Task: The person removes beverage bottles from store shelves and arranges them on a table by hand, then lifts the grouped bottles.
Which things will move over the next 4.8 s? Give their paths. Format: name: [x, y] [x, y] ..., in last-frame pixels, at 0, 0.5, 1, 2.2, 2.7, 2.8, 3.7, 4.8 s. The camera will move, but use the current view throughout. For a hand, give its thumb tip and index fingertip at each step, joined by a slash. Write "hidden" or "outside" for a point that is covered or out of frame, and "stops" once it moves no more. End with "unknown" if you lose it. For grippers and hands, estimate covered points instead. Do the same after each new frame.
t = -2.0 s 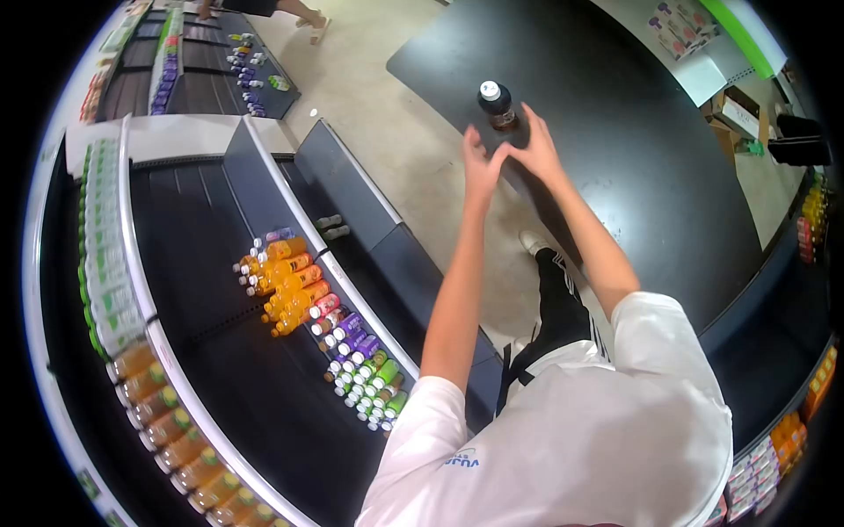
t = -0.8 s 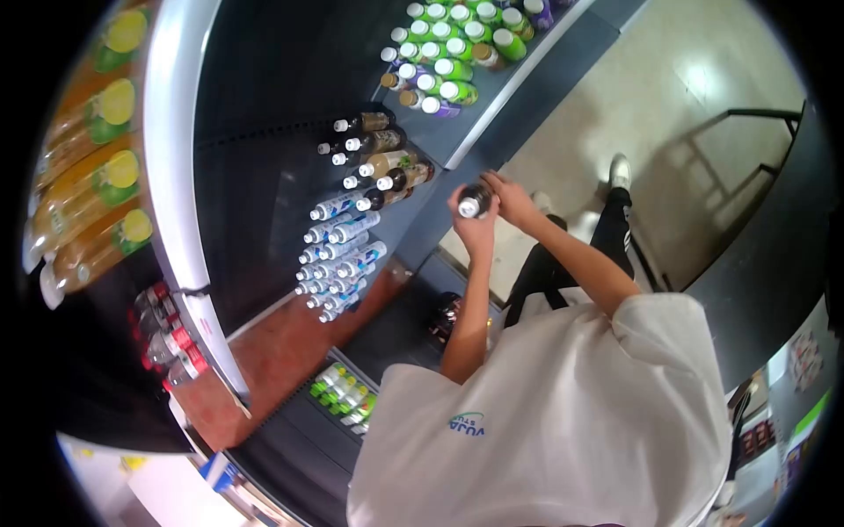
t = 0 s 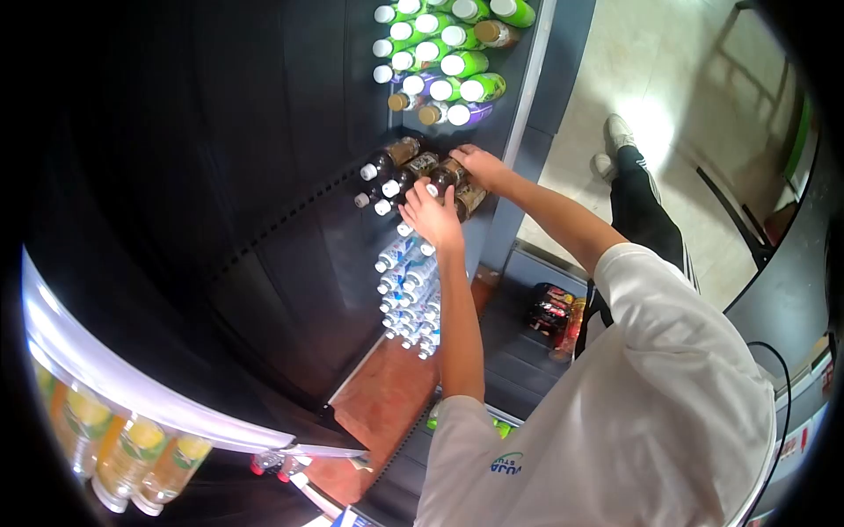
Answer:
iced tea bottle with yellow cap: hidden hidden hidden [692, 504] [692, 504] [692, 504] [693, 504] [717, 469]
left hand: [452, 188]/[429, 181] [450, 190]/[419, 177] [583, 249]/[584, 236] [722, 381]/[722, 373] [740, 466]/[740, 460] [736, 475]/[735, 470] [707, 495]/[706, 490] [712, 469]/[716, 467]
right hand: [471, 175]/[452, 153] [569, 183]/[569, 164] [662, 333]/[658, 334] [630, 386]/[628, 383] [687, 455]/[688, 455] [691, 478]/[691, 479] [694, 510]/[685, 513] [717, 493]/[713, 491]

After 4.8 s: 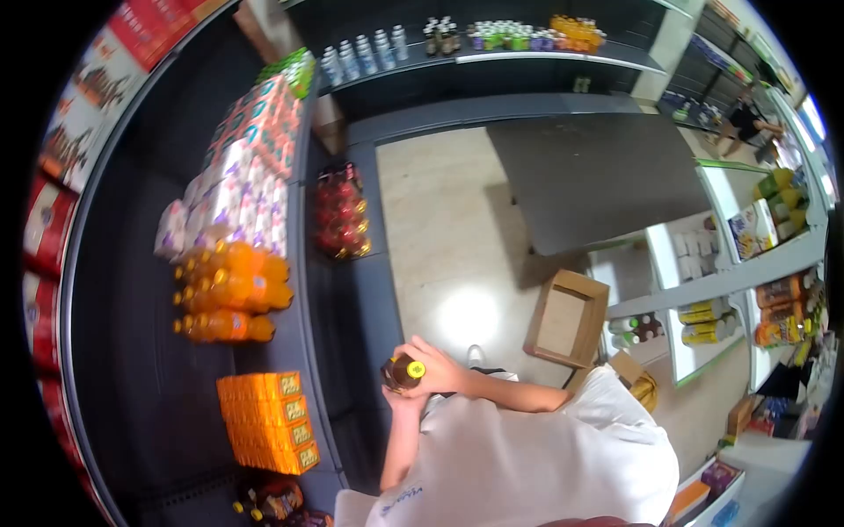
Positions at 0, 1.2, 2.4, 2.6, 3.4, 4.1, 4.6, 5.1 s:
iced tea bottle with yellow cap: [402, 372] [509, 167] [521, 135] stops
iced tea bottle with yellow cap: [273, 502] [273, 502] [273, 502] [273, 502] [273, 502] [277, 500] [336, 511] [421, 420]
left hand: [389, 369]/[403, 356] [501, 155]/[507, 163] [518, 177]/[519, 190] [526, 241]/[523, 254] [420, 452]/[413, 449] [335, 504]/[327, 503] [362, 507]/[347, 522] [448, 421]/[408, 425]
right hand: [403, 391]/[399, 357] [496, 148]/[519, 143] [503, 177]/[519, 195] [487, 278]/[489, 297] [343, 481]/[324, 493] [286, 508]/[255, 499] [355, 520]/outside [431, 442]/[404, 424]

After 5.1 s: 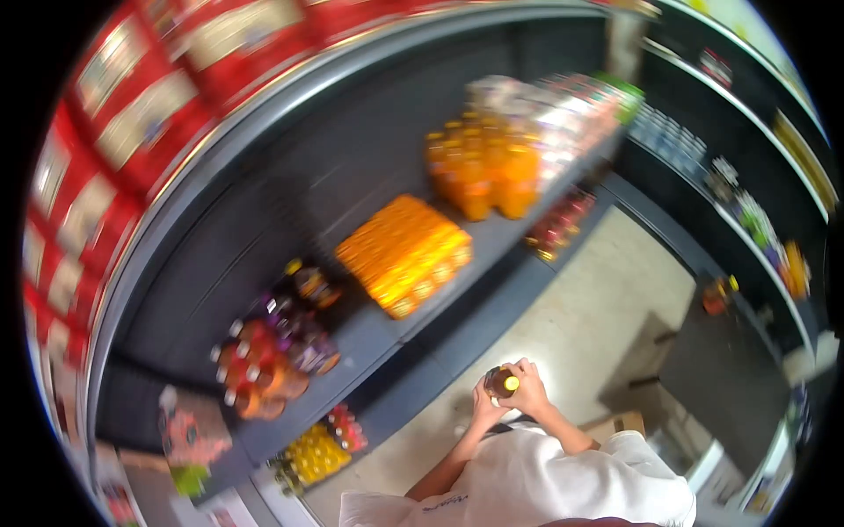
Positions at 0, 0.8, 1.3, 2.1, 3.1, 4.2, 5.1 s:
iced tea bottle with yellow cap: [501, 382] [695, 363] [718, 324] [718, 317] stops
iced tea bottle with yellow cap: [311, 282] [311, 282] [311, 282] [311, 282] [311, 282] [445, 404] [683, 366]
left hand: [515, 402]/[487, 375] [683, 373]/[692, 352] [711, 329]/[714, 311] [653, 321]/[649, 318] [388, 345]/[375, 341] [454, 387]/[438, 428] [676, 347]/[693, 344]
right hand: [501, 399]/[504, 367] [694, 355]/[706, 358] [716, 314]/[729, 321] [675, 316]/[691, 327] [317, 290]/[306, 262] [456, 395]/[445, 426] [687, 347]/[704, 356]

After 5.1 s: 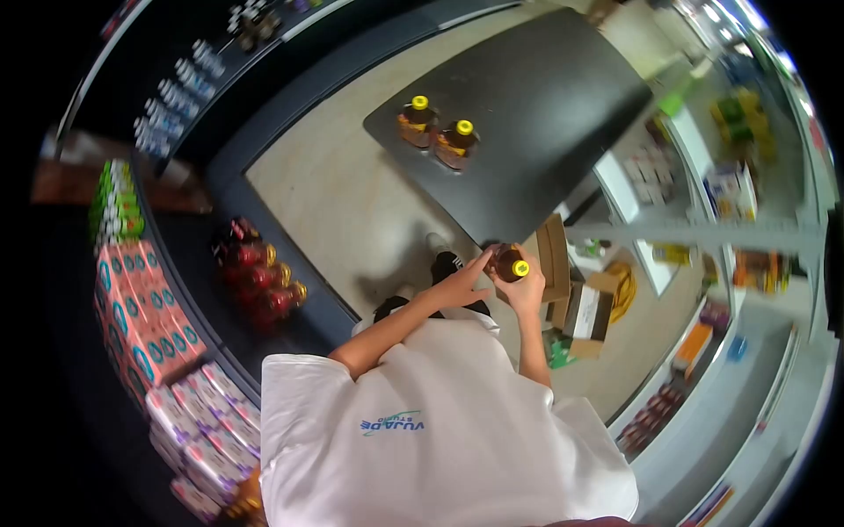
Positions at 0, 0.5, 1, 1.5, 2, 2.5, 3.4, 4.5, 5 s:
iced tea bottle with yellow cap: [510, 265] [494, 166] [485, 162] stops
dark bottle with purple cap: outside outside outside outside outside outside [456, 519] [532, 261] [526, 202]
left hand: [489, 293]/[489, 247] [498, 206]/[479, 172] [447, 246]/[428, 237] [438, 425]/[431, 421] [464, 499]/[461, 501] outside [474, 516]/outside [520, 294]/[510, 259] [516, 240]/[506, 201]
right hand: [495, 273]/[516, 244] [486, 177]/[498, 150] [468, 156]/[495, 132] [400, 389]/[384, 362] [452, 526]/outside outside [474, 524]/[448, 524] [525, 278]/[547, 253] [513, 214]/[540, 196]

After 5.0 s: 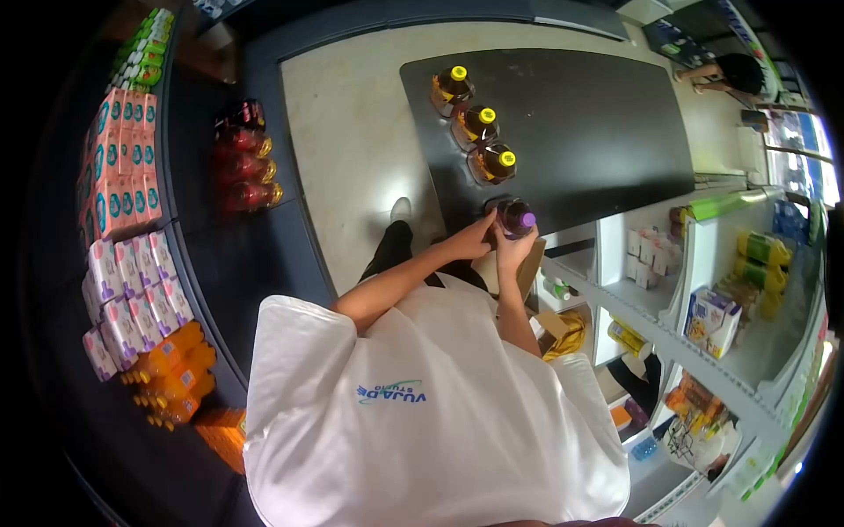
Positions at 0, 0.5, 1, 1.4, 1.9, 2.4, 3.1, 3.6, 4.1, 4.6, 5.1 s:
dark bottle with purple cap: [514, 217] [510, 199] [507, 200] [507, 200] [507, 200] [507, 200] [507, 200] [507, 200] [507, 200] [507, 200] [500, 204]
dark bottle with purple cap: [289, 502] [289, 502] [289, 502] [289, 502] [289, 502] [286, 503] [323, 468] [467, 355] [527, 272] [553, 215] [533, 196]
left hand: [486, 247]/[496, 206] [475, 241]/[477, 208] [364, 359]/[358, 352] [393, 442]/[390, 438] [325, 494]/[319, 496] [304, 497]/[303, 507] [337, 467]/[320, 487] [467, 376]/[444, 350] [500, 318]/[515, 279] [500, 250]/[489, 214] [506, 237]/[477, 198]
right hand: [495, 222]/[530, 219] [493, 209]/[528, 194] [378, 286]/[380, 278] [346, 439]/[344, 434] [302, 502]/[284, 504] [300, 509]/[279, 507] [336, 488]/[320, 470] [457, 378]/[488, 360] [510, 280]/[544, 278] [539, 220]/[570, 219] [525, 215]/[546, 181]

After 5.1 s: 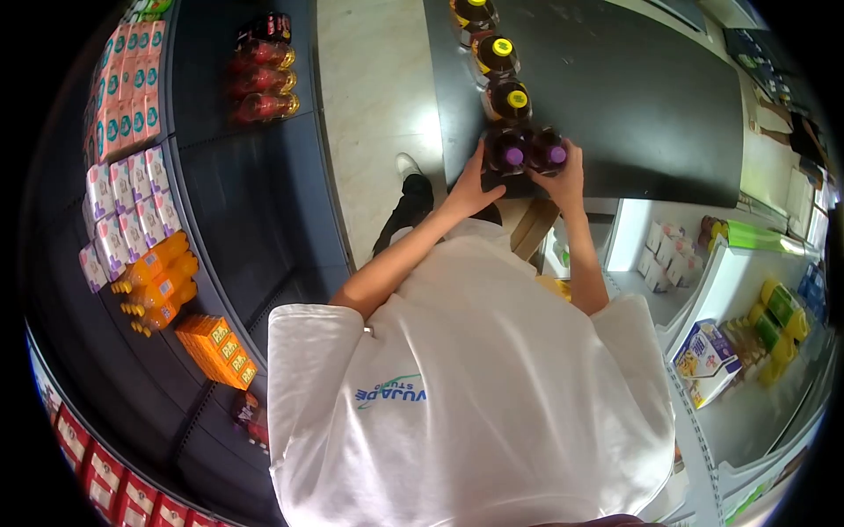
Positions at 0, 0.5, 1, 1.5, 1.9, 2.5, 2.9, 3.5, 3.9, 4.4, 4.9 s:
iced tea bottle with yellow cap: [473, 13] [473, 13] [473, 13] [473, 13] [473, 13] [473, 13] [473, 13] [473, 13] [470, 14] [456, 49] [456, 62]
iced tea bottle with yellow cap: [494, 57] [494, 57] [494, 57] [494, 57] [494, 57] [494, 57] [493, 58] [501, 106] stops
iced tea bottle with yellow cap: [508, 101] [508, 101] [508, 101] [497, 108] [473, 107] [455, 107] stops
dark bottle with purple cap: [506, 150] [449, 150] [460, 159] stops
dark bottle with purple cap: [546, 150] [493, 158] [506, 156] stops
left hand: [504, 189]/[479, 138] [463, 175]/[424, 134] [465, 182]/[436, 138] [443, 133]/[441, 121] [440, 120]/[434, 107] [435, 117]/[437, 102] [438, 114]/[439, 102] [439, 116]/[439, 105] [440, 124]/[439, 113] [442, 132]/[437, 118] [427, 142]/[430, 125]
right hand: [531, 169]/[565, 137] [479, 182]/[509, 145] [534, 164]/[528, 141] [512, 80]/[508, 95] [486, 92]/[481, 80] [531, 52]/[526, 65] [498, 30]/[491, 41] [505, 78]/[495, 82] outside [455, 19]/[450, 30] [463, 40]/[458, 36]

